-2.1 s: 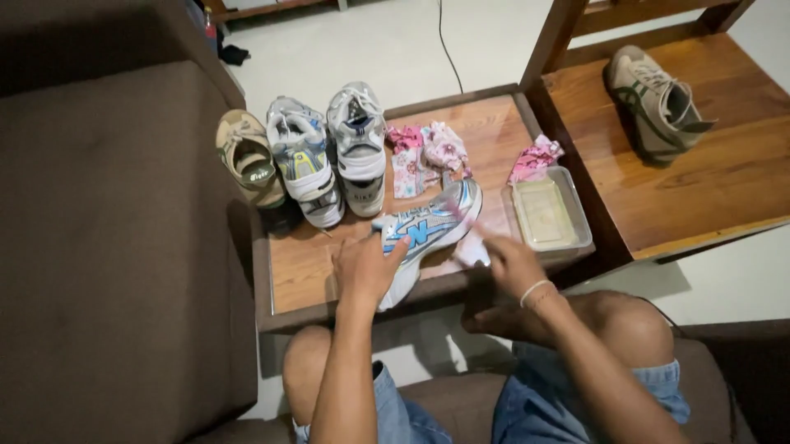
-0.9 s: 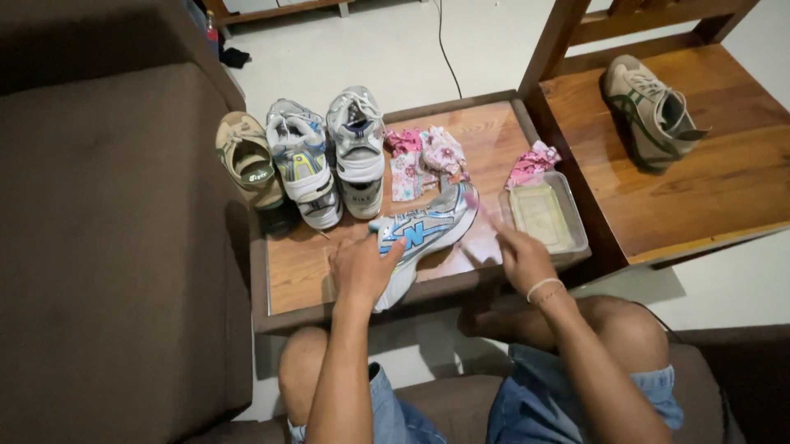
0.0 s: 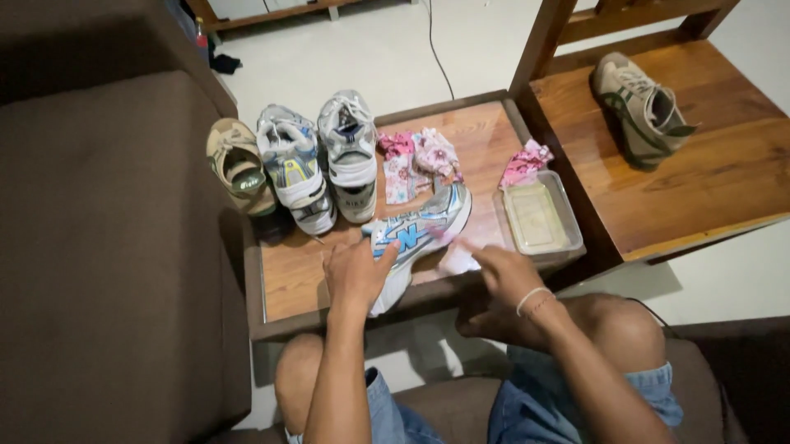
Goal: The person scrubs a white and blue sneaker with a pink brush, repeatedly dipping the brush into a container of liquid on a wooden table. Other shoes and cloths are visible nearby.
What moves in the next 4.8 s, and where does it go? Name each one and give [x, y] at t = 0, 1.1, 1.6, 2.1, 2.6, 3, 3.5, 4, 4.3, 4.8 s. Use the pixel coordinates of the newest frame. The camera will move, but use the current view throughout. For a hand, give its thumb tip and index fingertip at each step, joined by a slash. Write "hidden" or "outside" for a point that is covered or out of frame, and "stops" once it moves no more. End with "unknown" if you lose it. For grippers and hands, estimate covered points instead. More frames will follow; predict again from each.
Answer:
pink brush: [456, 242] [475, 218] [447, 246] [458, 225] [413, 264] [416, 233] [422, 247] [475, 216] [467, 223] [464, 231]
left hand: [402, 239]/[377, 255] [400, 238]/[375, 256] [398, 241]/[376, 256] [397, 239]/[374, 255] [387, 231]/[368, 251] [376, 229]/[368, 250] [370, 236]/[370, 253] [381, 233]/[370, 250] stops
right hand: [481, 266]/[465, 250] [489, 244]/[477, 227] [471, 272]/[457, 262] [475, 252]/[460, 233] [440, 284]/[415, 265] [434, 259]/[421, 246] [445, 273]/[432, 261] [492, 244]/[478, 230] [487, 248]/[474, 238] [486, 251]/[474, 244]

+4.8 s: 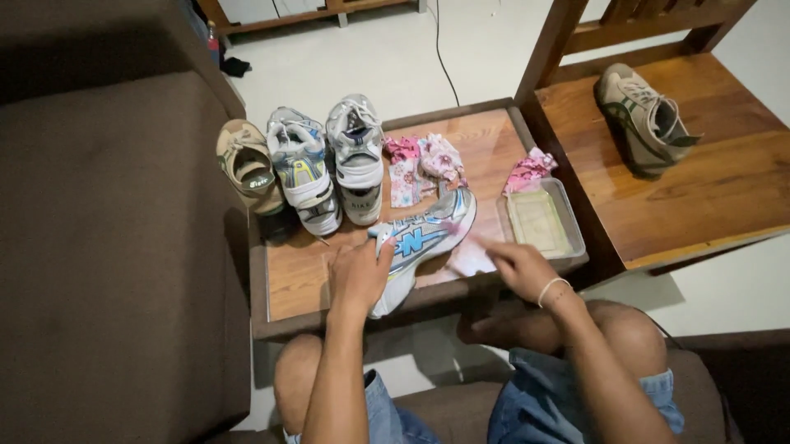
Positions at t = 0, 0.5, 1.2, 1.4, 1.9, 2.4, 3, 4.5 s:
pink brush: [470, 238] [483, 216] [484, 211] [480, 224] [463, 239] [477, 226] [443, 253] [432, 256]
right hand: [493, 258]/[480, 251] [501, 246]/[486, 224] [500, 240]/[490, 233] [502, 249]/[487, 238] [481, 263]/[468, 253] [490, 251]/[476, 240] [465, 278]/[449, 266] [448, 279]/[435, 270]

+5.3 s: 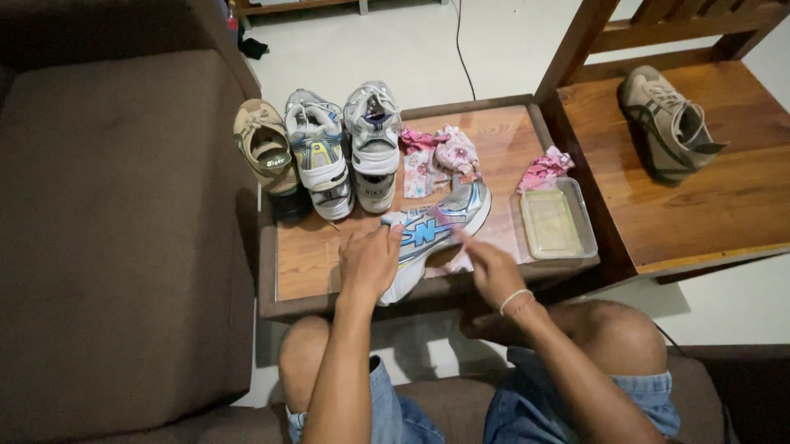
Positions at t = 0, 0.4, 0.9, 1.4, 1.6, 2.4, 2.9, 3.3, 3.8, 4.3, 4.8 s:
white and blue sneaker: [428, 233] [427, 236] [426, 235] [427, 235] [427, 236] [430, 237] [429, 236] [433, 242] [440, 258] [435, 212] [433, 229]
pink brush: [453, 227] [447, 235] [434, 251] [437, 248] [453, 225] [494, 227] [496, 215] [572, 219] [555, 223] [492, 217] [447, 236]
left hand: [399, 226]/[390, 247] [390, 225]/[393, 239] [390, 227]/[391, 245] [394, 229]/[393, 248] [392, 230]/[393, 248] [394, 230]/[391, 252] [393, 229]/[392, 250] [397, 233]/[396, 252] [397, 271]/[400, 257] [372, 249]/[379, 220] [384, 261]/[376, 240]
right hand: [464, 265]/[453, 253] [468, 264]/[450, 242] [462, 276]/[438, 254] [455, 272]/[434, 249] [471, 255]/[458, 231] [515, 252]/[504, 232] [511, 246]/[501, 225] [573, 244]/[567, 214] [562, 254]/[556, 223] [507, 250]/[495, 224] [467, 266]/[450, 243]

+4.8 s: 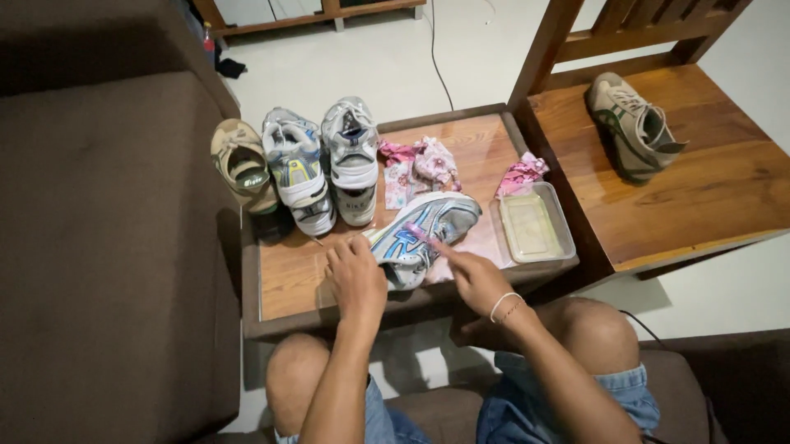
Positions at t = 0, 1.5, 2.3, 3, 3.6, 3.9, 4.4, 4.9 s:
pink brush: [431, 242] [436, 254] [473, 217] [412, 244] [395, 258] [434, 230] [454, 227] [473, 223]
left hand: [370, 270]/[361, 250] [390, 290]/[340, 252] [385, 279]/[336, 245] [383, 288]/[331, 246] [390, 293]/[324, 251] [394, 293]/[327, 251] [390, 283]/[333, 251] [393, 279]/[338, 252]
right hand: [452, 270]/[434, 248] [465, 281]/[447, 267] [482, 249]/[466, 215] [440, 272]/[415, 247] [429, 276]/[401, 258] [458, 258]/[432, 233] [474, 257]/[459, 237] [485, 252]/[472, 229]

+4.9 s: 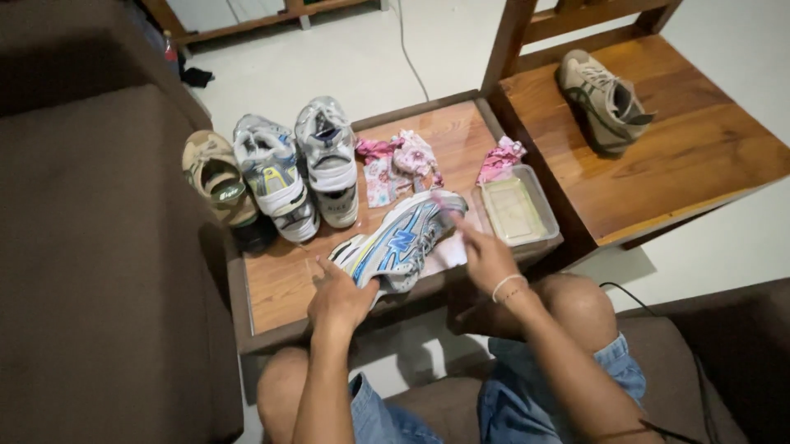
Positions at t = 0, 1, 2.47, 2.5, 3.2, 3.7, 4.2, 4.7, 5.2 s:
pink brush: [452, 215] [396, 260] [458, 212] [461, 206] [410, 232] [417, 253] [443, 218] [413, 256] [439, 219]
right hand: [466, 243]/[452, 221] [422, 283]/[400, 268] [475, 235]/[459, 210] [480, 233]/[463, 207] [433, 259]/[412, 237] [437, 271]/[422, 261] [464, 245]/[447, 228] [444, 275]/[417, 257] [458, 248]/[441, 225]

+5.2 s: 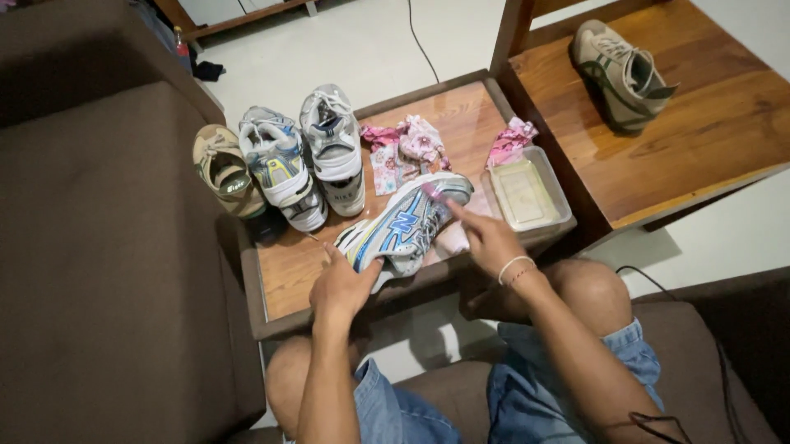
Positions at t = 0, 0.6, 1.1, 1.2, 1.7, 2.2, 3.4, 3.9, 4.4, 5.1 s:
pink brush: [448, 203] [426, 223] [468, 189] [474, 193] [406, 243] [476, 186] [531, 188] [397, 233] [424, 226] [516, 183]
right hand: [468, 232]/[450, 209] [453, 243]/[431, 224] [479, 216]/[467, 191] [485, 218]/[473, 191] [442, 266]/[413, 243] [489, 218]/[475, 185] [537, 213]/[530, 190] [433, 255]/[402, 233] [448, 243]/[421, 228] [517, 215]/[514, 179]

